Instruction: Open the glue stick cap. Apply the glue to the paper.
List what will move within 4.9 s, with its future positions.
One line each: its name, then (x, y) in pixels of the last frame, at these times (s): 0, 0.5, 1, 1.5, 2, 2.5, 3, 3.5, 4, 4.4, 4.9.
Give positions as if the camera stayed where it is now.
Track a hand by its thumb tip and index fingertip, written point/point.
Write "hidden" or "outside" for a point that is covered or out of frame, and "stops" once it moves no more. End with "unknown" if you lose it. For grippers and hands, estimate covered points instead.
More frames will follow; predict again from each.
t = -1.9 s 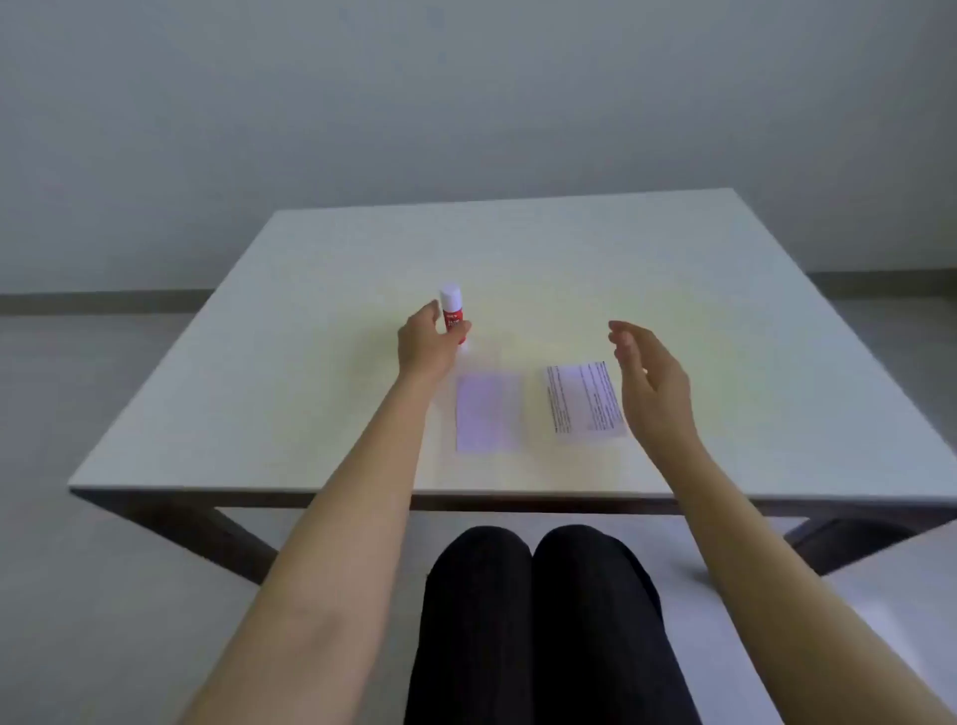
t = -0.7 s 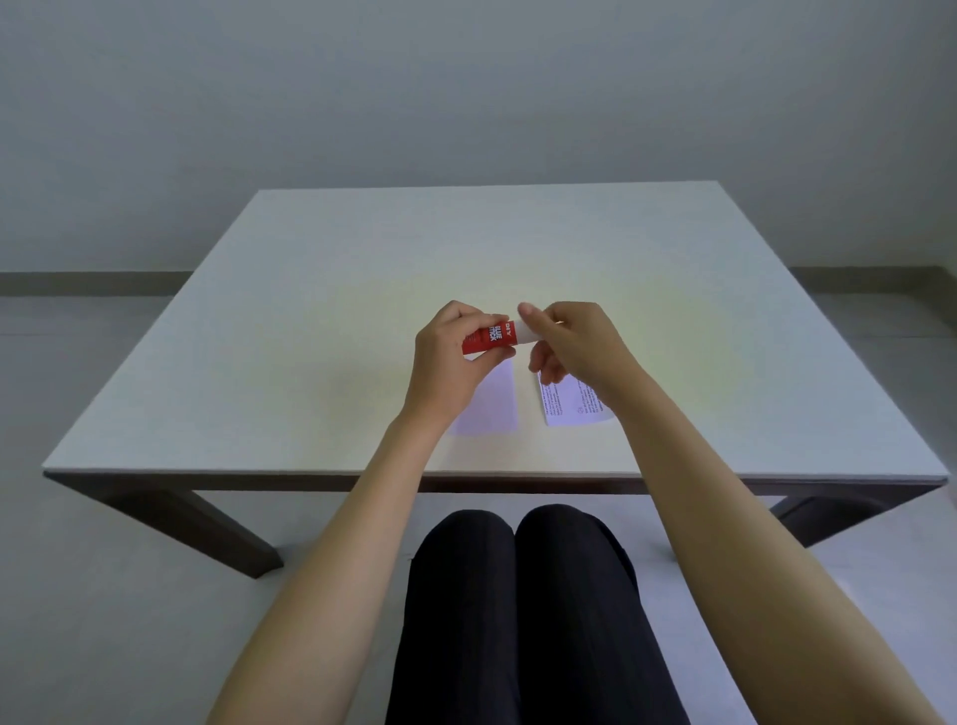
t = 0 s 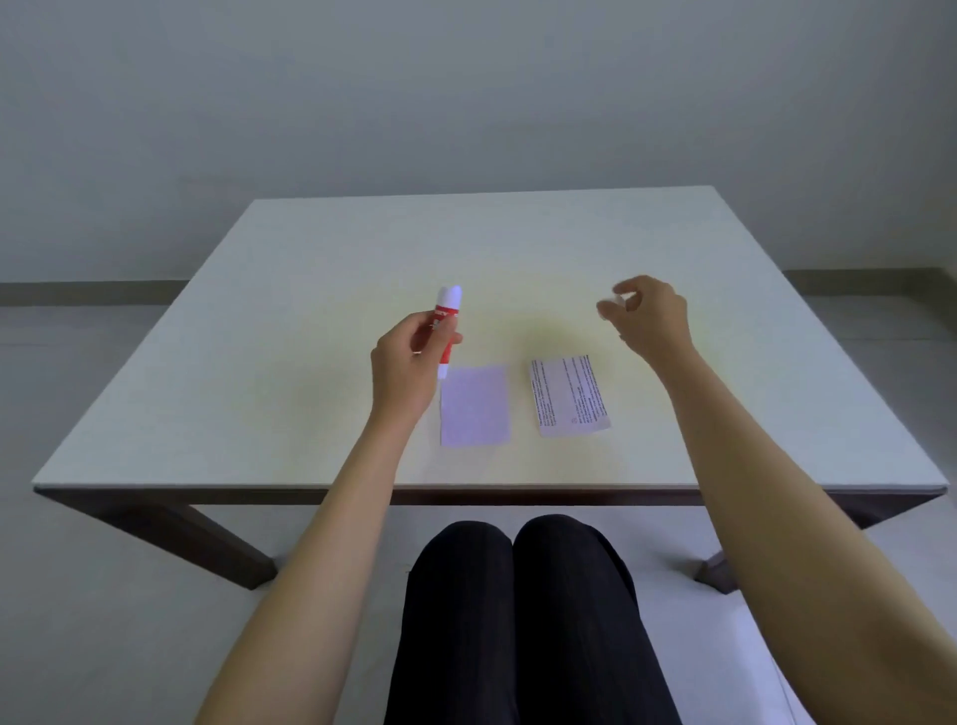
red glue stick: (447, 332) (432, 319) (446, 304) (455, 280) (466, 297) (469, 307) (470, 305) (469, 307) (486, 307) (493, 317) (512, 351)
white glue stick cap: (619, 302) (617, 334) stops
left hand: (449, 316)/(454, 326) (429, 312)/(432, 318) (442, 298)/(445, 306) (451, 274)/(457, 282) (465, 292)/(471, 298) (469, 301)/(475, 314) (468, 300)/(473, 308) (471, 304)/(480, 309) (414, 292)/(450, 334) (383, 383)/(375, 356) (461, 432)/(455, 361)
right hand: (608, 304)/(613, 296) (602, 340)/(630, 301) (466, 321)/(468, 314) (473, 291)/(469, 287) (488, 306)/(493, 308) (487, 331)/(486, 328) (495, 333)/(486, 328) (506, 322)/(490, 344) (511, 301)/(485, 333) (511, 316)/(499, 337) (516, 343)/(519, 343)

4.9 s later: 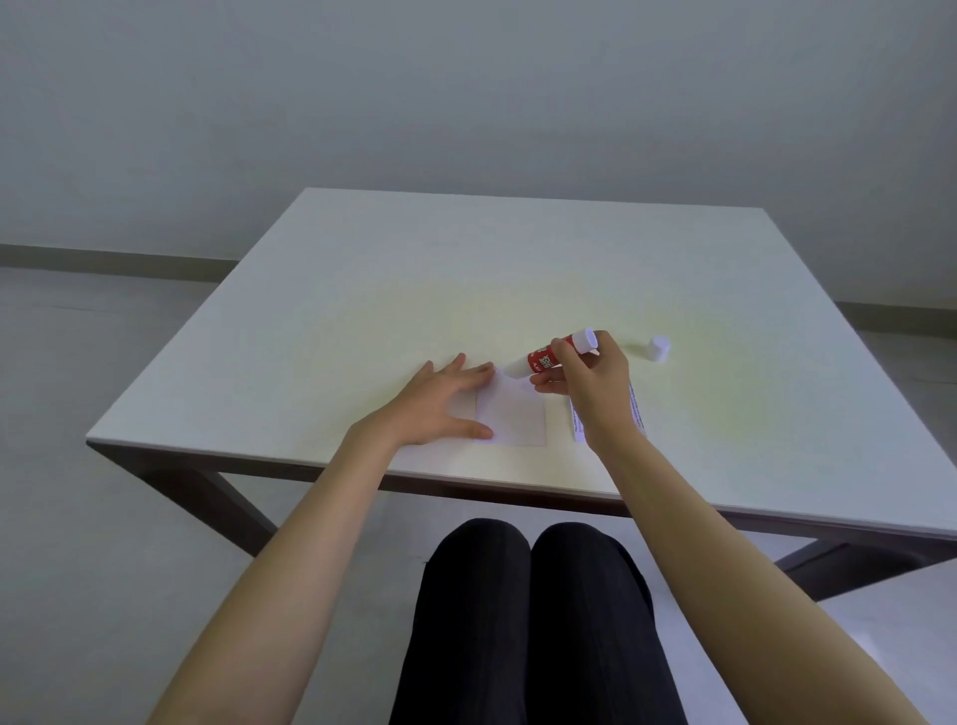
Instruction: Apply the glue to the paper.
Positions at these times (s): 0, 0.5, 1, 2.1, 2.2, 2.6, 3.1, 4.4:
red glue stick: (553, 354) (526, 363) (538, 366) (553, 364) (541, 393) (571, 378) (580, 390) (565, 360)
left hand: (493, 430)/(493, 360) (498, 430)/(473, 338) (493, 431)/(491, 360) (492, 432)/(493, 370) (492, 433)/(493, 367) (491, 431)/(492, 368) (491, 433)/(493, 369) (503, 395)/(497, 356)
right hand: (558, 347)/(560, 348) (521, 362)/(525, 367) (538, 361)/(534, 369) (557, 360)/(552, 368) (541, 388)/(537, 395) (574, 374)/(565, 382) (581, 384)/(575, 389) (579, 366)/(569, 370)

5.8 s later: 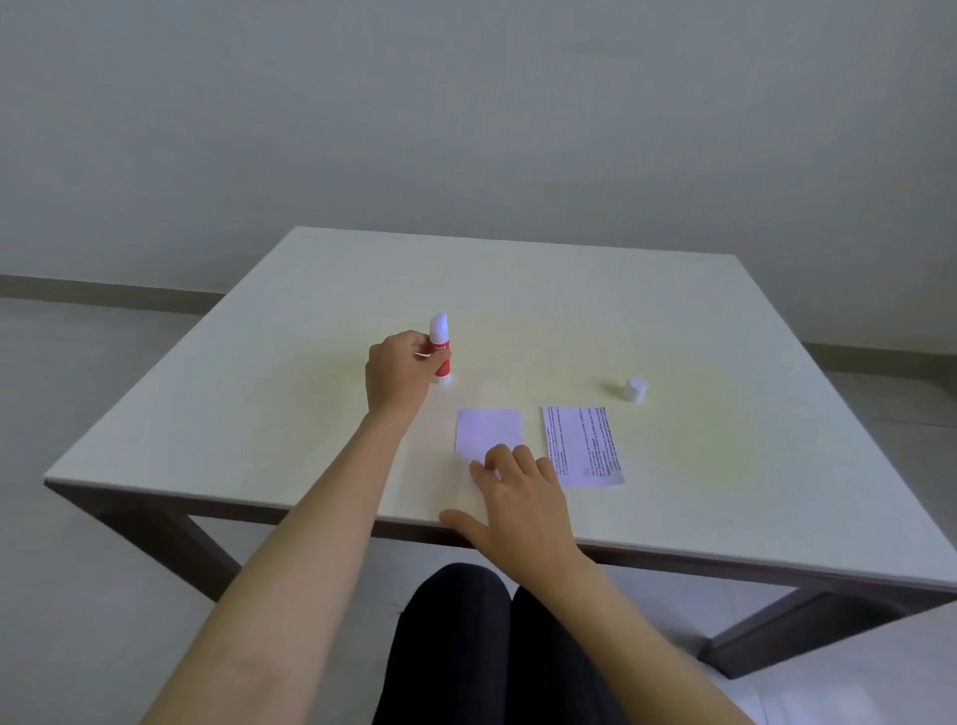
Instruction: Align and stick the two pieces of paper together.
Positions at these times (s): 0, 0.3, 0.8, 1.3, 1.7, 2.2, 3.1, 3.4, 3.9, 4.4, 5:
blank pale purple paper: (489, 441) (482, 480) (567, 378) (589, 410) (585, 438) (585, 440) (585, 443) (583, 444) (576, 444) (559, 446) (548, 443)
left hand: (442, 351)/(443, 367) (441, 351)/(378, 317) (489, 386)/(498, 397) (551, 410)/(530, 393) (553, 440)/(529, 418) (552, 438)/(528, 419) (549, 443)/(530, 426) (548, 447)/(533, 424) (565, 468)/(559, 412) (545, 469)/(546, 411) (531, 472)/(530, 409)
right hand: (441, 504)/(481, 479) (497, 541)/(495, 549) (589, 408)/(585, 405) (626, 421)/(621, 430) (614, 442)/(632, 457) (613, 445)/(625, 457) (614, 448)/(628, 458) (609, 446)/(625, 439) (615, 444)/(608, 437) (596, 449)/(594, 453) (573, 449)/(582, 424)

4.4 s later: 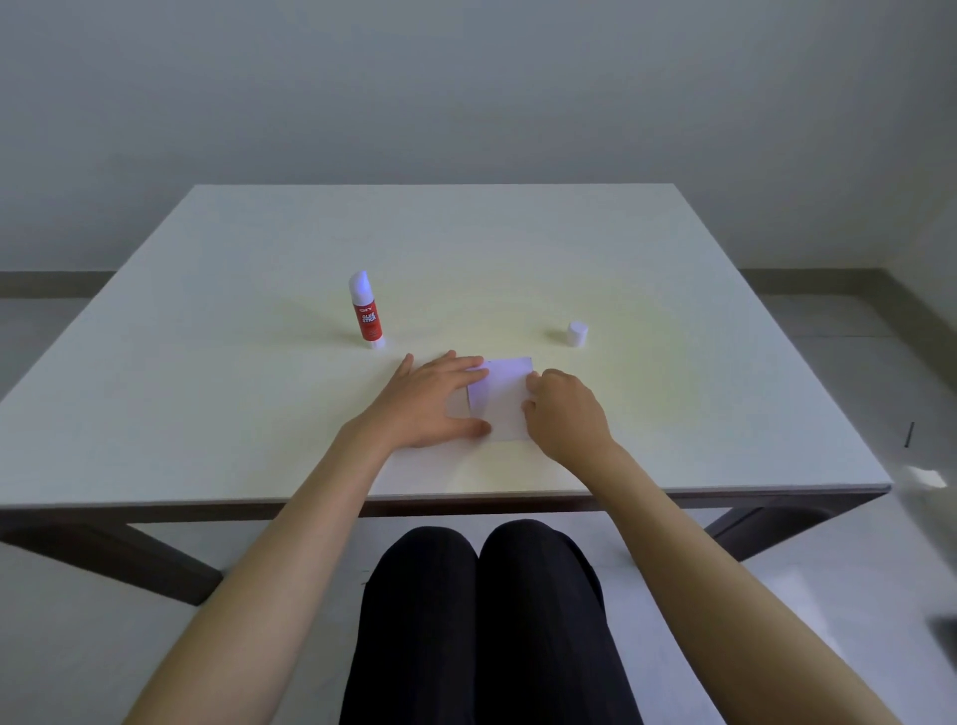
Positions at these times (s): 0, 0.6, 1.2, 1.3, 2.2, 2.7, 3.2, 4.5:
left hand: (490, 424)/(489, 364) (475, 429)/(472, 364) stops
right hand: (541, 398)/(540, 402) (517, 401)/(525, 374) (499, 454)/(495, 403) (498, 450)/(499, 397) (464, 413)/(475, 354) (465, 454)/(481, 379) (483, 468)/(508, 391) (486, 483)/(484, 406)

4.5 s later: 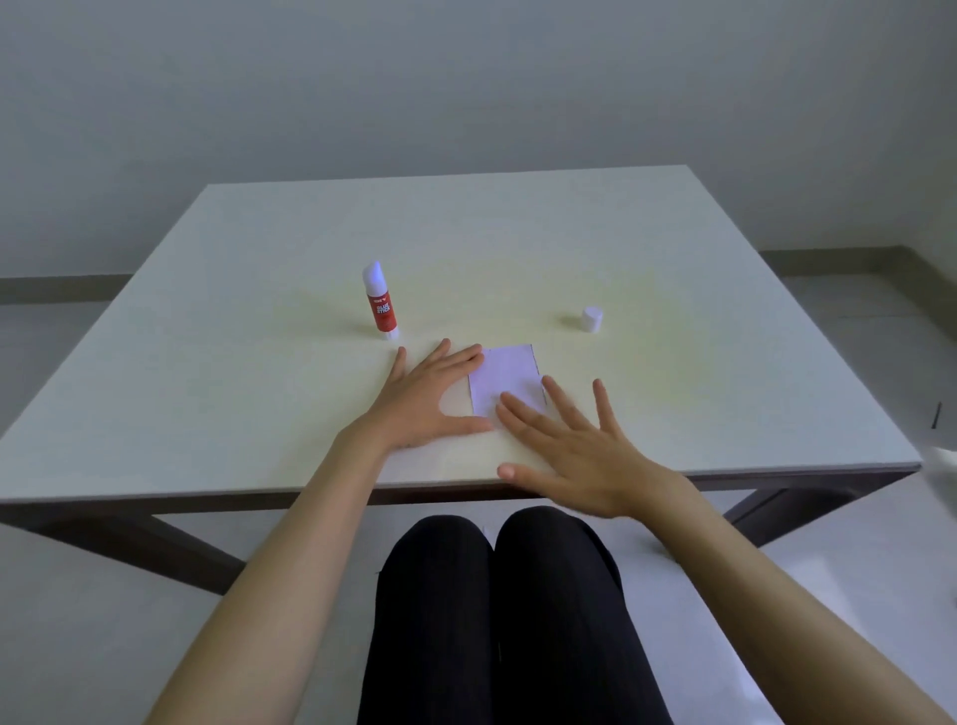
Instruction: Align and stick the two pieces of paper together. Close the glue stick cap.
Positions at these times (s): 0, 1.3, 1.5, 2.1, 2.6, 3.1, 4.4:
red glue stick: (381, 302) (492, 301) (504, 298) (508, 306) (501, 319) (482, 327) (434, 330)
white glue stick cap: (591, 318) (591, 318) (591, 318) (591, 318) (591, 318) (591, 318) (489, 312)
left hand: (494, 423)/(483, 351) (489, 293)/(501, 286) (501, 285)/(516, 284) (504, 288)/(519, 295) (496, 296)/(514, 313) (483, 302)/(498, 315) (451, 341)/(431, 324)
right hand: (505, 469)/(500, 394) (553, 325)/(509, 357) (532, 319)/(498, 351) (544, 322)/(494, 355) (534, 329)/(491, 364) (517, 334)/(489, 353) (498, 322)/(491, 301)

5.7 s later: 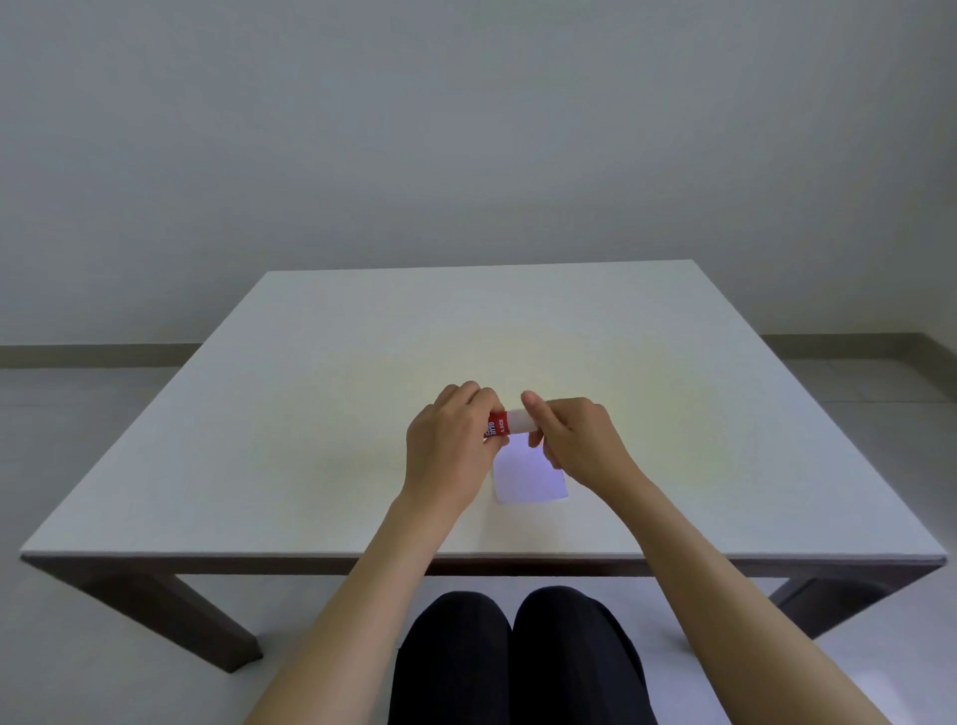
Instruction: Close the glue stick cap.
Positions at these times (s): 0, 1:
red glue stick: (492, 425) (433, 388)
white glue stick cap: (522, 422) (429, 363)
left hand: (503, 431)/(491, 417) (452, 383)/(422, 383)
right hand: (520, 398)/(531, 441) (564, 430)/(563, 456)

